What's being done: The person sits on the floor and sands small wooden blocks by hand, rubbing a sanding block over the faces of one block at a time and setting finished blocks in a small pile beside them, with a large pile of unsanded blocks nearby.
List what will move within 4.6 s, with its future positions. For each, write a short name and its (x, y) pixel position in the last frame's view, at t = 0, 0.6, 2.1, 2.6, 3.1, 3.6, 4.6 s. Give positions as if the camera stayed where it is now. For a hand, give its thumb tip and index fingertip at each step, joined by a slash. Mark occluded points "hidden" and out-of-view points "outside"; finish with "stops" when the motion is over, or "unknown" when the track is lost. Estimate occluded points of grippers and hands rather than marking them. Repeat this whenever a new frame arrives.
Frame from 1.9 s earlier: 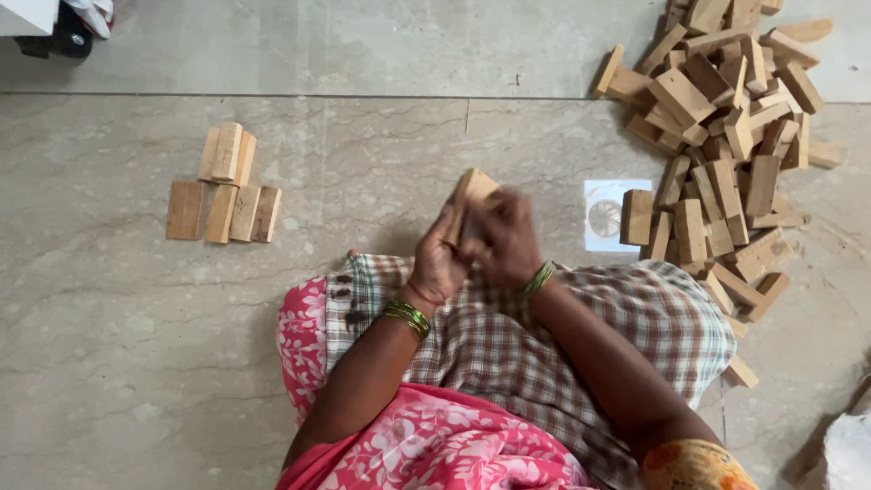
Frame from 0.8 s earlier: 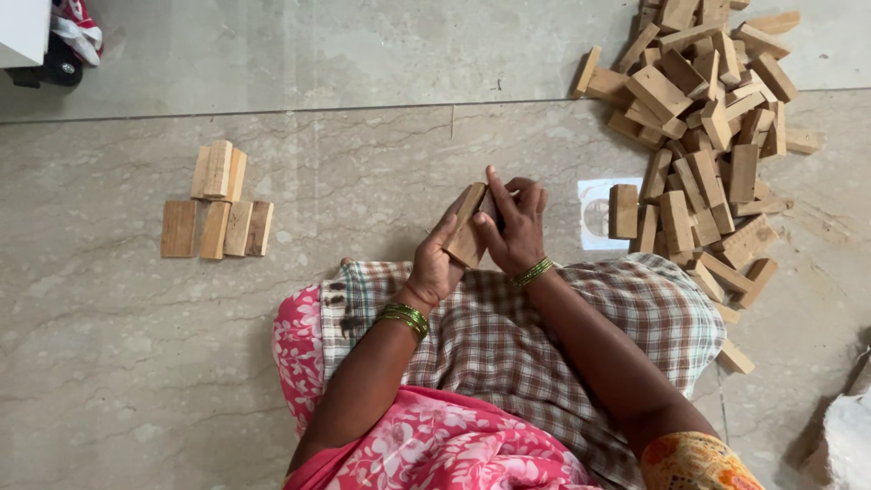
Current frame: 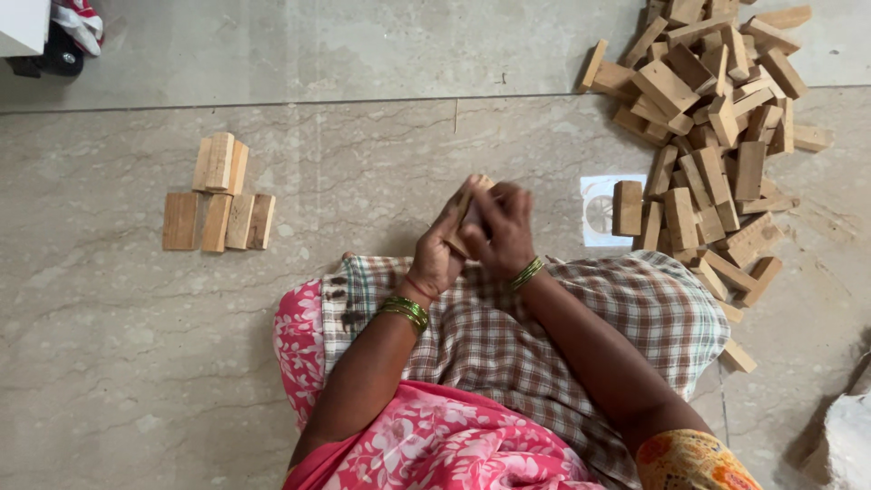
dark brown sanding block: (476, 215) (491, 205) (498, 196) (491, 199) (486, 206) (480, 207) (462, 229)
left hand: (452, 204)/(472, 181) (459, 206)/(481, 183) (441, 205)/(463, 180) (427, 201)/(447, 176) (431, 202)/(455, 178) (432, 201)/(455, 177) (439, 200)/(460, 179)
right hand: (465, 227)/(475, 186) (478, 211)/(493, 169) (485, 202)/(499, 161) (476, 209)/(492, 164) (467, 216)/(483, 174) (469, 220)/(476, 180) (454, 242)/(455, 201)

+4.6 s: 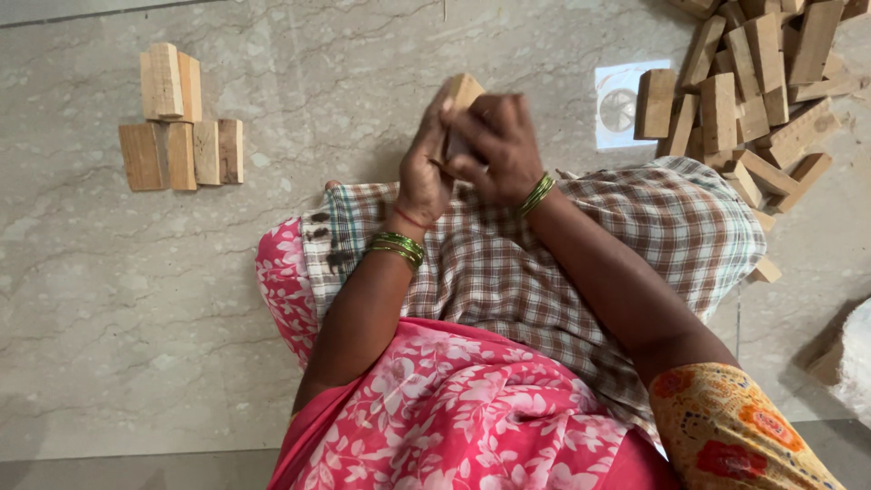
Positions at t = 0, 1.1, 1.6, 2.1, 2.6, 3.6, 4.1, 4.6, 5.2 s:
wooden block with a dark stained face: (457, 116) (431, 115) (432, 121) (425, 120) (424, 119) (435, 120) (437, 119) (432, 114) (446, 110)
dark brown sanding block: (459, 143) (511, 101) (464, 141) (453, 168) (453, 168) (456, 166) (531, 91) (505, 105) (474, 101)
left hand: (431, 109)/(454, 80) (430, 129)/(419, 73) (409, 105)/(408, 83) (399, 101)/(410, 86) (399, 101)/(408, 87) (416, 103)/(422, 89) (424, 105)/(428, 91) (413, 107)/(411, 75) (471, 131)/(424, 92)
right hand: (450, 159)/(450, 109) (537, 75)/(504, 50) (466, 162)/(452, 107) (448, 189)/(432, 136) (448, 190)/(430, 139) (452, 186)/(436, 137) (574, 55)/(533, 35) (533, 70)/(499, 61) (481, 108)/(477, 76)

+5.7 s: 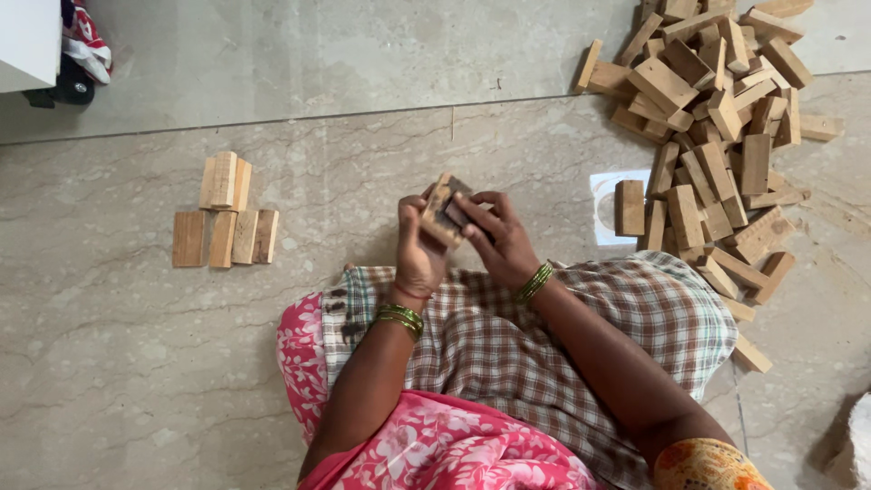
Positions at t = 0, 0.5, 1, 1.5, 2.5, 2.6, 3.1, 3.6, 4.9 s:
wooden block with a dark stained face: (445, 210) (428, 219) (427, 218) (434, 218) (444, 235) (448, 235) (439, 227) (434, 221) (429, 217)
dark brown sanding block: (459, 212) (434, 252) (432, 253) (436, 250) (446, 231) (456, 216) stops
left hand: (408, 210)/(426, 203) (399, 216)/(416, 181) (400, 217)/(421, 179) (406, 216)/(426, 178) (428, 218)/(452, 184) (430, 220)/(456, 186) (417, 216)/(443, 179) (408, 214)/(433, 174) (400, 214)/(423, 173)
right hand: (464, 230)/(457, 198) (445, 269)/(430, 238) (443, 272)/(430, 240) (447, 268)/(434, 240) (456, 248)/(445, 218) (463, 235)/(455, 203) stops

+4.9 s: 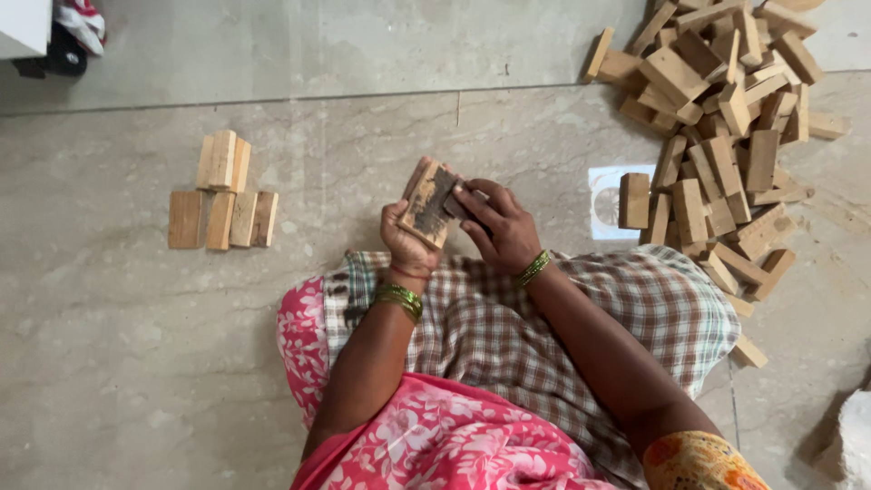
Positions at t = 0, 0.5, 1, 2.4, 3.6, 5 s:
wooden block with a dark stained face: (430, 204) (431, 203) (438, 211) (451, 207) (446, 211) (458, 221)
dark brown sanding block: (457, 203) (490, 191) (471, 219) (448, 241) (489, 201) (496, 201)
left hand: (402, 200)/(426, 160) (403, 199)/(419, 158) (408, 200)/(429, 166) (421, 200)/(452, 167) (438, 202)/(433, 194) (450, 212)/(447, 200)
right hand: (465, 224)/(457, 191) (488, 189)/(481, 167) (478, 235)/(470, 200) (458, 260)/(452, 231) (500, 207)/(486, 184) (507, 203)/(490, 183)

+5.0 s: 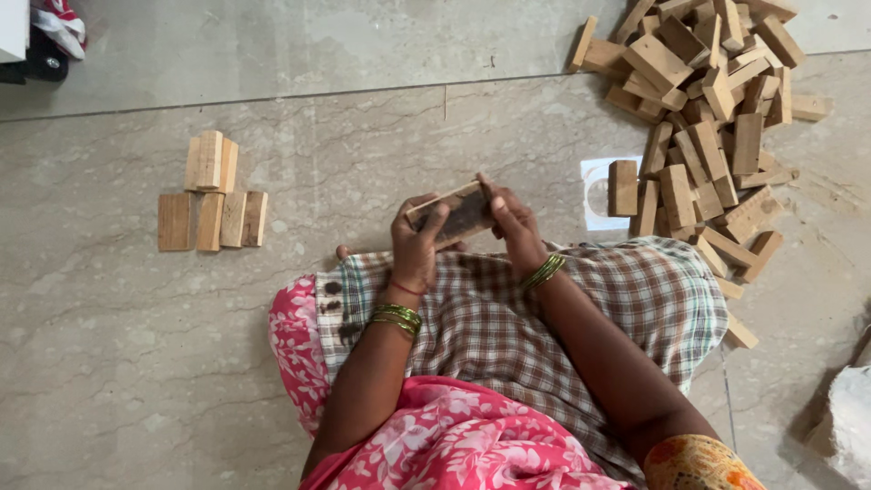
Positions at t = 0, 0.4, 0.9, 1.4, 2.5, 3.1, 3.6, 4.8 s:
dark brown sanding block: (487, 195) (485, 200) (492, 188) (474, 198) (469, 207) (460, 212) (474, 195) (493, 182)
left hand: (441, 206)/(438, 195) (434, 204)/(431, 194) (455, 213)/(450, 198) (455, 221)/(461, 187) (459, 220)/(459, 189) stops
right hand: (497, 196)/(480, 176) (489, 202)/(475, 181) (499, 196)/(485, 176) (477, 210)/(480, 183) (472, 218)/(469, 189) (467, 226)/(462, 194) (476, 207)/(477, 181) (500, 184)/(492, 170)

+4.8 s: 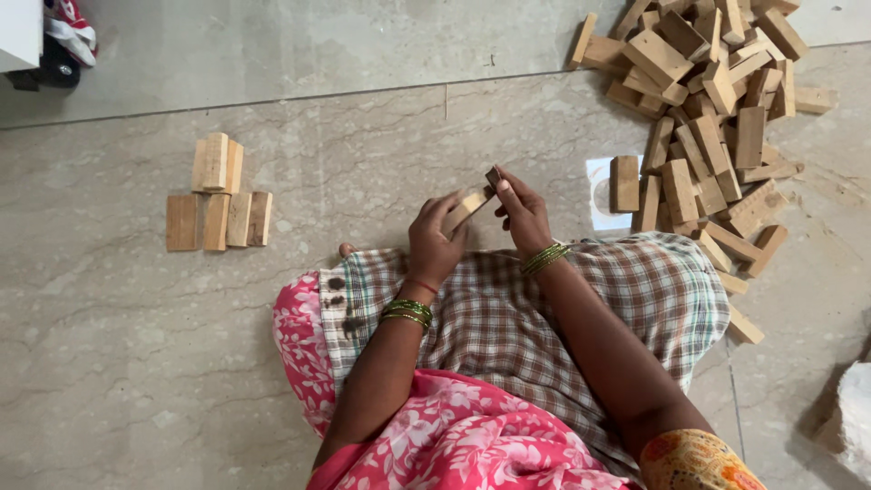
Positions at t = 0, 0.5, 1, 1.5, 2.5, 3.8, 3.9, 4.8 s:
dark brown sanding block: (495, 181) (486, 184) (441, 239) (443, 230) (473, 194) (500, 176) (498, 176) (491, 181)
right hand: (502, 183)/(495, 169) (491, 200)/(486, 174) (447, 261)/(439, 227) (450, 249)/(444, 216) (469, 209)/(472, 175) (505, 183)/(499, 163) (504, 182)/(499, 163) (486, 189)/(492, 162)

